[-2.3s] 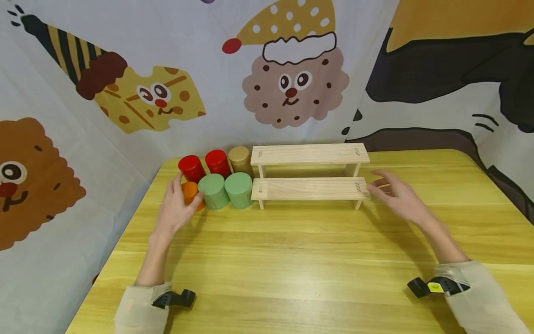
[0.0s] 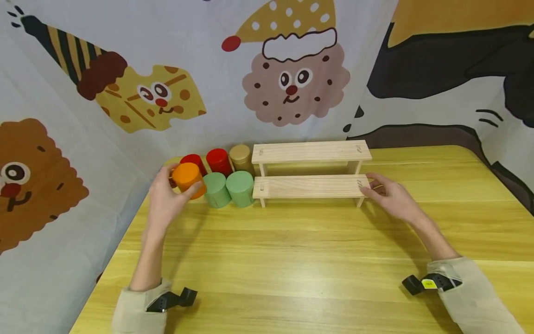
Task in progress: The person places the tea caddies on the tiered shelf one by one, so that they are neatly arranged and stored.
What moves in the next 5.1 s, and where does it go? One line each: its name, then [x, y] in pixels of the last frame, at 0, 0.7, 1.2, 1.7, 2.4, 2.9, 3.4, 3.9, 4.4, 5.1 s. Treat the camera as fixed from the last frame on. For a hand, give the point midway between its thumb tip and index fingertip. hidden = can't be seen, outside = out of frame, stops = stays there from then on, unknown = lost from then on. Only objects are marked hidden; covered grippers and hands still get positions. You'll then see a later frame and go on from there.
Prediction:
orange tea caddy: [189, 180] [221, 174] [244, 174] [265, 174] [297, 176] [317, 178] [333, 178] [342, 178] [347, 176] [346, 173]
left hand: [190, 175] [223, 168] [249, 169] [269, 169] [302, 171] [323, 174] [338, 174] [347, 172] [353, 169] [349, 166]

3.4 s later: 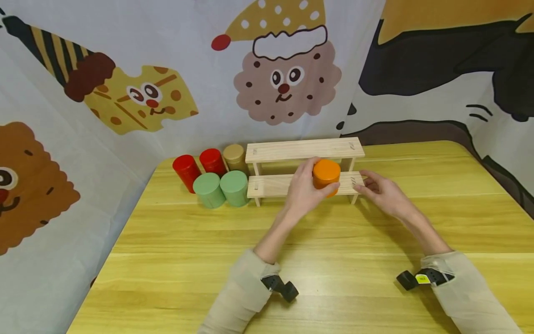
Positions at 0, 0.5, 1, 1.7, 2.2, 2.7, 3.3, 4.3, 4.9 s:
orange tea caddy: [326, 176] [336, 175] [341, 173] stops
left hand: [331, 171] [341, 170] [346, 167] [342, 164] [336, 164] [322, 161] [304, 162] [272, 169] [249, 171]

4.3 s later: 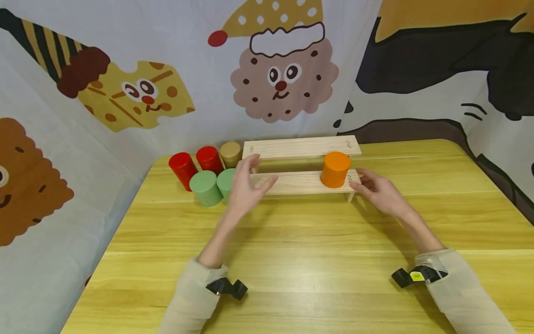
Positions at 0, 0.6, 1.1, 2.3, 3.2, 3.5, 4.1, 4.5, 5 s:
green tea caddy: [206, 188] [206, 188] [206, 188] [206, 187] [203, 183] [201, 180] [204, 172] [220, 171] [247, 171]
left hand: [269, 166] [246, 169] [225, 172] [206, 181] [203, 177] [201, 174] [204, 167] [223, 166] [250, 163]

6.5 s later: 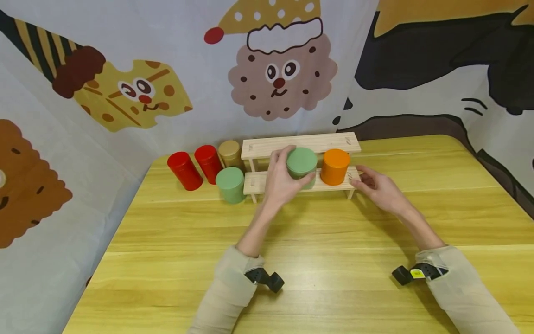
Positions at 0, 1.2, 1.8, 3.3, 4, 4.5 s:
left hand: [306, 161] [306, 155] [286, 154] [231, 172] [235, 176] [235, 177]

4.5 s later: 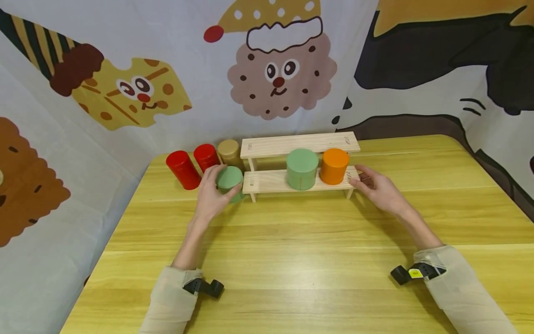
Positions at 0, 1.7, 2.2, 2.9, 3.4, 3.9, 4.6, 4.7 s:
green tea caddy: [231, 184] [245, 169] [261, 168] [268, 171] stops
left hand: [234, 176] [248, 160] [265, 160] [274, 163] [274, 160] [262, 157] [222, 156] [216, 156]

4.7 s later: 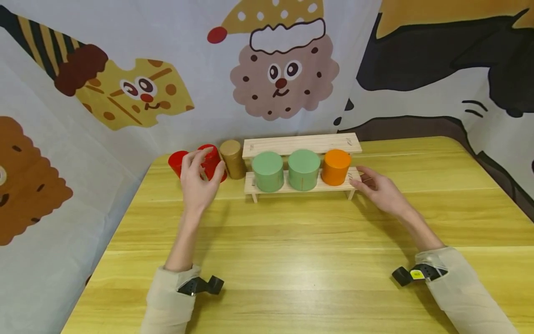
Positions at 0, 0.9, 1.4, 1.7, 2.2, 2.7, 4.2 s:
tall red tea caddy: [177, 163] [177, 163] [177, 163] [186, 169] [186, 170] [184, 166] [210, 140]
left hand: [218, 156] [183, 161] [189, 161] [190, 161] [187, 162] [185, 159] [204, 131]

